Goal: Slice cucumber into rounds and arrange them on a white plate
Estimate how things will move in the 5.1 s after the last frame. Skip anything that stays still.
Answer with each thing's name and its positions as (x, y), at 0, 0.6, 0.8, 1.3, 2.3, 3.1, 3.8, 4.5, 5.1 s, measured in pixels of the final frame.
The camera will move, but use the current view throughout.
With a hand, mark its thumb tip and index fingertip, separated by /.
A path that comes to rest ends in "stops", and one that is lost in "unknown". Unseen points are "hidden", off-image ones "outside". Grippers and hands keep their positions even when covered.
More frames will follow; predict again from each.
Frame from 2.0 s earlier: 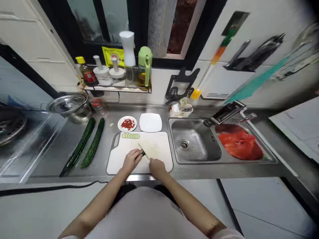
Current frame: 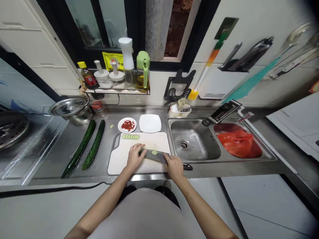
kitchen knife with black handle: (162, 158) (162, 158) (162, 158) (163, 158) (162, 157) (159, 156) (155, 154) (149, 155) (148, 156)
round cucumber slice: (155, 153) (153, 153) (150, 148) (140, 138) stops
left hand: (145, 150)/(145, 146) (152, 152)/(153, 150) (148, 147)/(149, 147) (138, 138)/(139, 137) (138, 136)/(139, 136) (138, 152)/(140, 150) (140, 155)/(143, 152) stops
right hand: (167, 163)/(164, 154) (164, 162)/(162, 153) (166, 163)/(163, 154) (170, 164)/(167, 156) (168, 163)/(166, 155) (164, 159)/(163, 157) (157, 159)/(157, 158) (154, 161)/(153, 162) (154, 161)/(153, 162)

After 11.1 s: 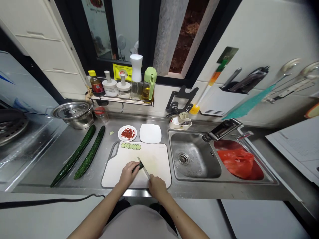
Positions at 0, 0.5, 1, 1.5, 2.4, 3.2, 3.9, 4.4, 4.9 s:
kitchen knife with black handle: (147, 172) (142, 165) (146, 171) (153, 170) (160, 169) (159, 167) (159, 166) (162, 164) (158, 163)
short cucumber piece: (138, 167) (138, 166) (138, 166) (136, 166) (142, 159) (136, 168) (136, 168) (137, 167) (132, 160)
round cucumber slice: hidden hidden hidden hidden (148, 160) (141, 147) stops
left hand: (138, 166)/(140, 163) (138, 167)/(141, 163) (138, 166)/(140, 163) (138, 165)/(138, 159) (148, 158)/(148, 158) (139, 145)/(138, 147) (139, 145)/(139, 147) (140, 159)/(139, 156) (134, 164)/(134, 156)
right hand: (152, 180)/(150, 179) (147, 171)/(146, 170) (150, 176)/(149, 176) (157, 174)/(156, 173) (160, 173)/(160, 164) (164, 174)/(163, 165) (165, 173)/(163, 166) (166, 172)/(165, 164) (164, 170)/(162, 163)

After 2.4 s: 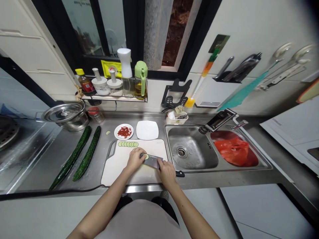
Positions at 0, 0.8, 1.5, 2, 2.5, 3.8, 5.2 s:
short cucumber piece: (141, 156) (134, 165) (134, 165) (136, 164) (130, 157) (111, 146) (110, 149)
round cucumber slice: (146, 157) (138, 144) (138, 144) (137, 144) (137, 144) (137, 144) (135, 151)
left hand: (145, 155)/(146, 154) (136, 143)/(135, 145) (137, 142)/(136, 144) (138, 156)/(137, 153) (132, 161)/(132, 154) (115, 145)/(108, 141) (133, 150)/(133, 149)
right hand: (158, 168)/(158, 159) (163, 168)/(162, 160) (163, 168)/(161, 160) (165, 166)/(163, 159) (162, 165)/(160, 158) stops

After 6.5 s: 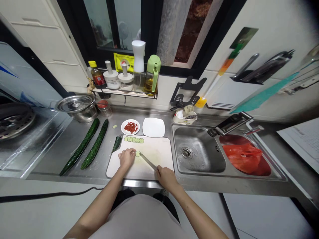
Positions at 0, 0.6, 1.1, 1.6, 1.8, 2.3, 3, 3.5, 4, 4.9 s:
round cucumber slice: (138, 153) (138, 153) (138, 154) (138, 153) (138, 154) (138, 154) (138, 154) (139, 155) (139, 154) (128, 145)
left hand: (134, 153)/(135, 151) (134, 153)/(136, 152) (134, 152)/(136, 152) (134, 152)/(136, 152) (134, 152)/(136, 152) (135, 153)/(135, 151) (135, 154)/(136, 152) (135, 153)/(138, 152) (135, 153)/(138, 152) (124, 146)/(125, 144)

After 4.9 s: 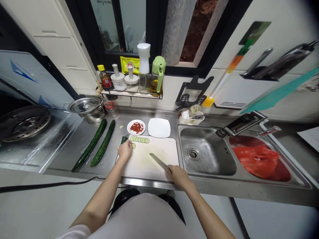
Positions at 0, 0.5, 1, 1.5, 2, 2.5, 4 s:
round cucumber slice: (147, 141) (147, 141) (147, 141) (147, 141) (147, 141) (146, 144) (143, 155)
left hand: (130, 145)/(131, 144) (128, 144)/(130, 144) (133, 146)/(131, 145) (145, 142)/(143, 139) (146, 142)/(147, 139) (143, 144)/(144, 143) (140, 153)/(141, 152)

